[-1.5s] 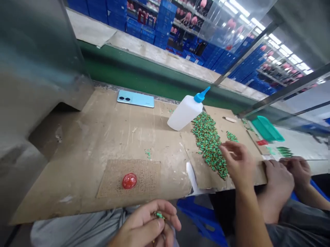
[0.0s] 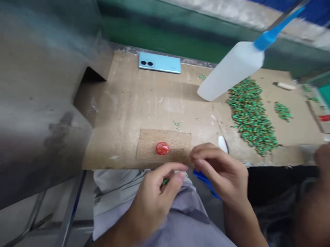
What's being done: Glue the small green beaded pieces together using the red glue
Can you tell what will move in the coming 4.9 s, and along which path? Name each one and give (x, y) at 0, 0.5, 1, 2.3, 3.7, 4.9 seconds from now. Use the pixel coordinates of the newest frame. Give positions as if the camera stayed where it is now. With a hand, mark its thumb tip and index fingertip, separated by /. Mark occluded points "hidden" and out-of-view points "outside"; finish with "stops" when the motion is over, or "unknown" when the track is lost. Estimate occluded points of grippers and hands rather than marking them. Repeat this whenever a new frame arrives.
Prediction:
handful of green beaded pieces: (165, 182) (167, 190) (169, 187) hidden hidden (166, 178)
tiny green beaded part: (188, 137) (191, 182) (186, 180) (166, 148) (189, 159) (198, 170)
left hand: (181, 172)/(187, 172) (187, 184)/(195, 188) (182, 181)/(185, 192) (161, 173)/(167, 160) (172, 175)/(180, 160) (178, 185)/(179, 175)
right hand: (192, 157)/(190, 158) (193, 182)/(192, 183) (189, 182)/(186, 184) (165, 148)/(166, 153) (193, 158)/(192, 164) (199, 171)/(200, 175)

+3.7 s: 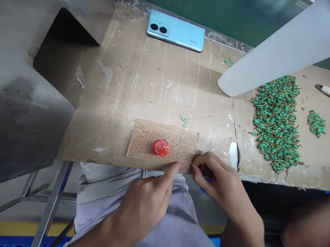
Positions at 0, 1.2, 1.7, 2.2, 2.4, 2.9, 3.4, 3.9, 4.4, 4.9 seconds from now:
handful of green beaded pieces: hidden (161, 189) (151, 199) (147, 198) (145, 198) (141, 197) (138, 221) (140, 221) (143, 221) (146, 222)
tiny green beaded part: (191, 164) (204, 184) (186, 195) (185, 192) (182, 201) (176, 223) (176, 212) (175, 217) (173, 223) (172, 223)
green and gold beaded piece: hidden (164, 192) (167, 192) (167, 207) (162, 198) (164, 192) (173, 220) (174, 222) (174, 229) (176, 226)
left hand: (168, 180)/(181, 164) (175, 202)/(178, 187) (174, 196)/(180, 192) (169, 198)/(165, 200) (158, 193)/(156, 193) (164, 189)/(167, 185) (175, 221)/(178, 218) (176, 220)/(177, 222) (173, 221)/(173, 228) (170, 223)/(173, 224)
right hand: (196, 165)/(194, 171) (203, 186)/(205, 192) (186, 195)/(188, 204) (186, 193)/(187, 200) (181, 202)/(181, 209) (180, 227)/(178, 231) (175, 210)/(178, 217) (172, 213)/(173, 220) (174, 224)/(174, 233) (172, 234)/(172, 236)

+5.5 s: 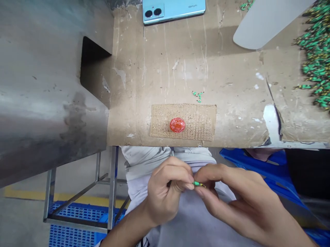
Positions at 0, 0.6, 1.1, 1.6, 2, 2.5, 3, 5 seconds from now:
handful of green beaded pieces: (172, 181) (171, 185) (169, 186) (167, 185) (167, 186) hidden hidden (178, 167)
tiny green beaded part: (195, 183) (197, 179) (194, 178) (191, 179) (190, 179) (189, 181) (187, 178) hidden
green and gold beaded piece: (197, 184) (198, 180) (196, 179) (194, 179) (191, 178) (190, 181) (190, 179) hidden
left hand: (194, 182)/(197, 186) (195, 183)/(203, 179) (189, 180)/(198, 180) (187, 179)/(191, 184) (185, 179)/(191, 182) (184, 179)/(189, 187) (183, 179)/(191, 174) (188, 170)/(185, 164)
right hand: (198, 188)/(195, 188) (208, 186)/(200, 191) (207, 189)/(195, 192) (195, 181)/(189, 182) (195, 184)/(191, 186) (189, 184)/(197, 194) (189, 182)/(192, 185) outside

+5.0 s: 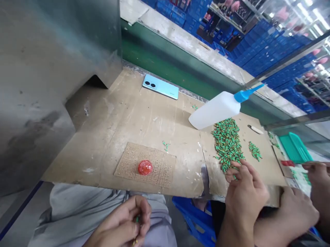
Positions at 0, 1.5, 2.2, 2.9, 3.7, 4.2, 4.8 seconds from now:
tiny green beaded part: hidden hidden (158, 207) (164, 207) (149, 172) (145, 172) (174, 179)
left hand: (146, 225)/(144, 216) (157, 207)/(168, 216) (159, 210)/(161, 226) (159, 211)/(164, 219) (142, 199)/(152, 186) (139, 202)/(152, 185) (143, 202)/(159, 184)
right hand: (240, 163)/(236, 159) (165, 193)/(164, 194) (160, 213)/(158, 214) (164, 211)/(164, 217) (150, 173)/(151, 175) (148, 172)/(150, 177) (176, 181)/(177, 188)

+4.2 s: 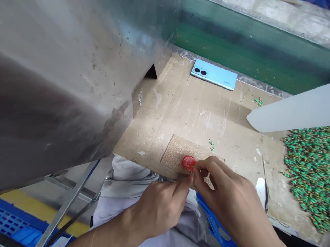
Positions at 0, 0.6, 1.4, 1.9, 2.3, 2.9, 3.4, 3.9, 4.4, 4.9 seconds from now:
handful of green beaded pieces: hidden hidden hidden hidden hidden hidden (190, 200) (184, 206) hidden hidden
tiny green beaded part: (193, 167) (221, 182) (218, 183) (216, 184) (216, 186) (219, 183) (228, 195) (229, 200) (220, 183) (222, 184)
left hand: (182, 192)/(195, 180) (185, 193)/(204, 183) (185, 192)/(202, 182) (185, 192)/(201, 181) (184, 193)/(202, 182) (185, 192)/(202, 181) (197, 203)/(204, 201) (212, 215)/(209, 225) (199, 196)/(202, 180) (199, 201)/(207, 186)
right hand: (197, 168)/(198, 174) (224, 185)/(224, 192) (222, 186)/(220, 191) (221, 187)/(218, 192) (221, 189)/(219, 195) (222, 185)/(221, 190) (228, 194)/(229, 204) (228, 199)/(227, 206) (224, 188)/(224, 194) (225, 188)/(225, 193)

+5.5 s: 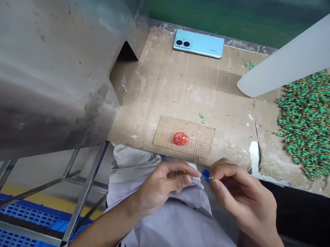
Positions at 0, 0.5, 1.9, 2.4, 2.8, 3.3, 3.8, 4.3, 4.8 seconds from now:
handful of green beaded pieces: (177, 174) (173, 170) (168, 177) (166, 179) (166, 184) (169, 183) (171, 181) stops
tiny green beaded part: (211, 178) (205, 184) (200, 178) (196, 180) (196, 186) (198, 188) (197, 185) (196, 182) (198, 185)
green and gold beaded piece: (186, 172) (191, 179) (194, 180) (195, 184) (196, 189) (198, 193) (197, 189) (197, 187) (197, 190)
left hand: (198, 178)/(197, 181) (195, 178)/(185, 175) (194, 181)/(194, 173) (197, 184)/(199, 181) (194, 190)/(198, 189) (197, 193)/(199, 192) (198, 191)/(196, 189) (199, 186)/(196, 184) (198, 191)/(195, 188)
right hand: (209, 178)/(213, 187) (201, 184)/(204, 190) (201, 180)/(205, 188) (197, 184)/(199, 190) (198, 187)/(199, 194) (199, 190)/(202, 196) (197, 183)/(195, 189) (196, 181)/(194, 187) (202, 184)/(198, 188)

